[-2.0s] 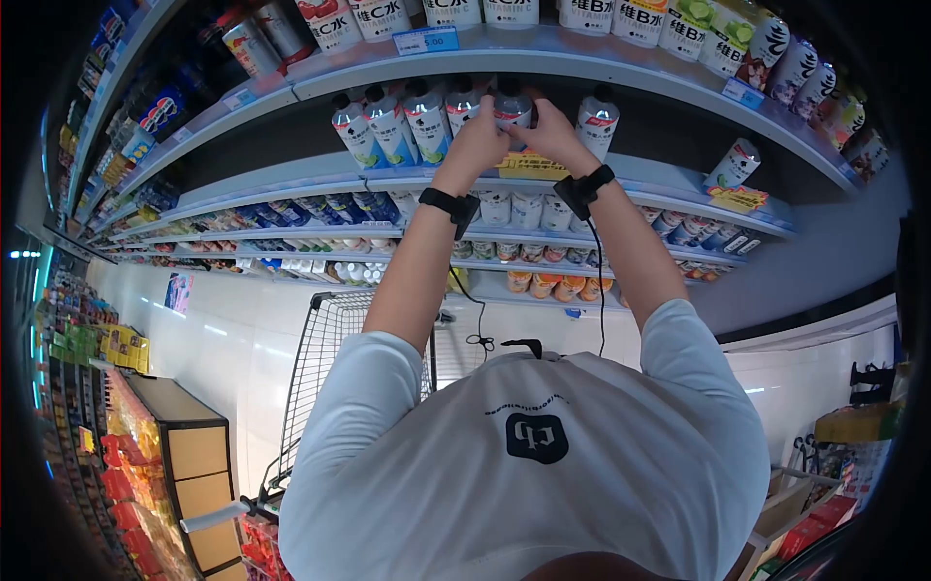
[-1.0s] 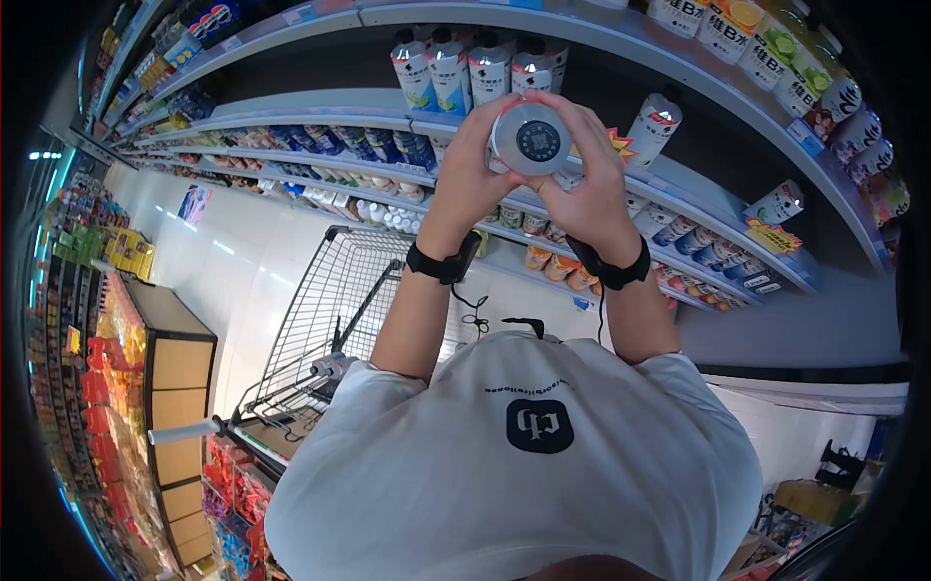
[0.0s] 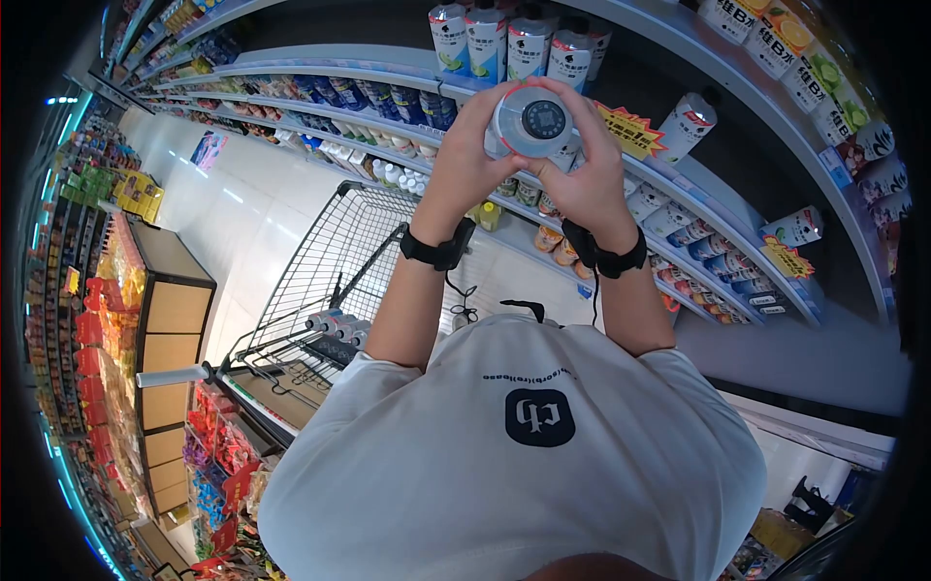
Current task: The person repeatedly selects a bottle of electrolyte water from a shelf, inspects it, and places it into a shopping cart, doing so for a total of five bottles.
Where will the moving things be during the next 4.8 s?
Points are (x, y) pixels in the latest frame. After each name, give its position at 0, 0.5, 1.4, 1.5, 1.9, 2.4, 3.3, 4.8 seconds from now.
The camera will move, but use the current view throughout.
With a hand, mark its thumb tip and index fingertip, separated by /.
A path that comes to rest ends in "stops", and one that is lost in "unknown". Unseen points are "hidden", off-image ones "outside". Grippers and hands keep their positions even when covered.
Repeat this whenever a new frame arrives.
white and blue electrolyte water bottle: (532, 122) (533, 133) (444, 146) (449, 139) (476, 117) (479, 121) (467, 161) (284, 353)
left hand: (532, 159)/(516, 87) (533, 159)/(516, 91) (428, 111)/(447, 110) (423, 113)/(445, 104) (463, 126)/(450, 96) (466, 130)/(453, 104) (444, 162)/(438, 146) (331, 346)/(309, 338)

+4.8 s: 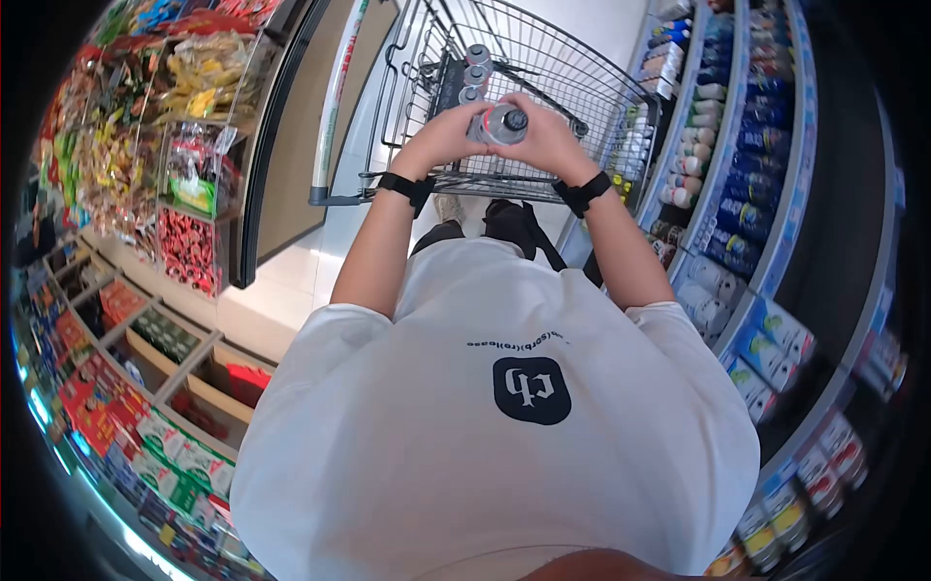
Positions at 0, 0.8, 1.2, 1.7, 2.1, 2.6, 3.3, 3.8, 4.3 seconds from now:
white and blue electrolyte water bottle: (502, 125) (452, 169) (452, 168) (448, 161) (447, 164) (480, 96) stops
wire shopping cart: (516, 99) (516, 99) (516, 99) (516, 99) (516, 99) (516, 99) (497, 113) (508, 85) (524, 65)
left hand: (493, 152)/(496, 108) (443, 156)/(446, 160) (445, 159)/(446, 164) (443, 155)/(442, 153) (441, 164)/(439, 165) (413, 152)/(415, 144) (392, 172)/(390, 170) (392, 125)/(386, 129) (429, 115)/(427, 117)
right hand: (497, 146)/(506, 102) (460, 172)/(439, 156) (456, 165)/(437, 156) (453, 165)/(441, 157) (451, 163)/(444, 159) (498, 157)/(493, 151) (525, 201)/(527, 193) (519, 164)/(521, 162) (494, 145)/(488, 144)

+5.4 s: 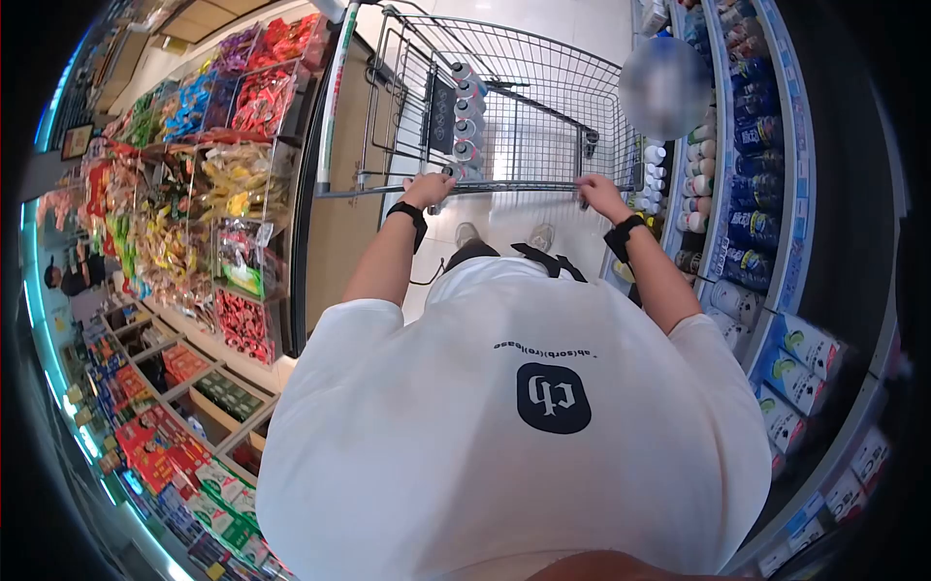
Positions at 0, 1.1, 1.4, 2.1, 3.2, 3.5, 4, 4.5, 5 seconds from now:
lime electrolyte water bottle: (778, 421) (778, 421) (778, 421) (778, 421) (768, 442) (749, 424) (742, 406) (749, 417) (739, 416)
wire shopping cart: (506, 116) (529, 137) (559, 179) (631, 179) stops
left hand: (455, 182)/(451, 183) (524, 216)/(529, 189) (602, 266)/(608, 250) (783, 438)/(804, 430) (757, 429)/(794, 434) (716, 438)/(750, 421) (719, 442)/(743, 421) (728, 448)/(746, 432) (741, 430)/(748, 419)
right hand: (582, 190)/(577, 186) (571, 385)/(578, 384) (631, 416)/(637, 413) (767, 473)/(781, 477) (771, 459)/(788, 487) (763, 454)/(775, 468) (745, 448)/(750, 417) (750, 458)/(756, 431) (748, 453)/(753, 432)

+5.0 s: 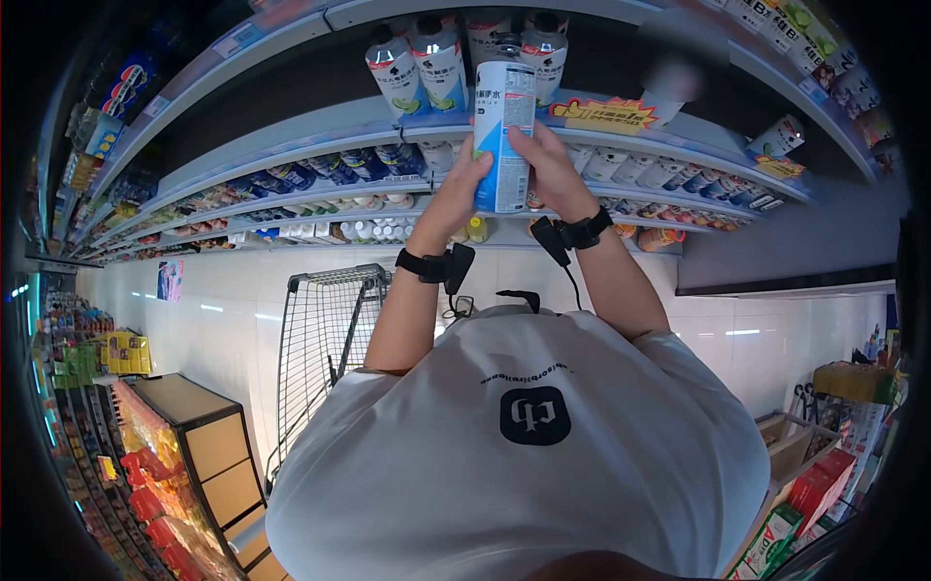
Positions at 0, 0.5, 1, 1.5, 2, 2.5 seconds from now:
lime electrolyte water bottle: (503, 135) (519, 146) (459, 220) (329, 363) (327, 405) (325, 394)
left hand: (490, 153)/(492, 132) (518, 175)/(522, 152) (489, 265)/(460, 225) (344, 391)/(318, 375) (337, 410)/(321, 415) (319, 392)/(321, 403)
right hand: (511, 128)/(497, 121) (546, 134)/(525, 120) (462, 202)/(435, 179) (298, 405)/(275, 385) (298, 437)/(290, 430) (305, 406)/(298, 406)

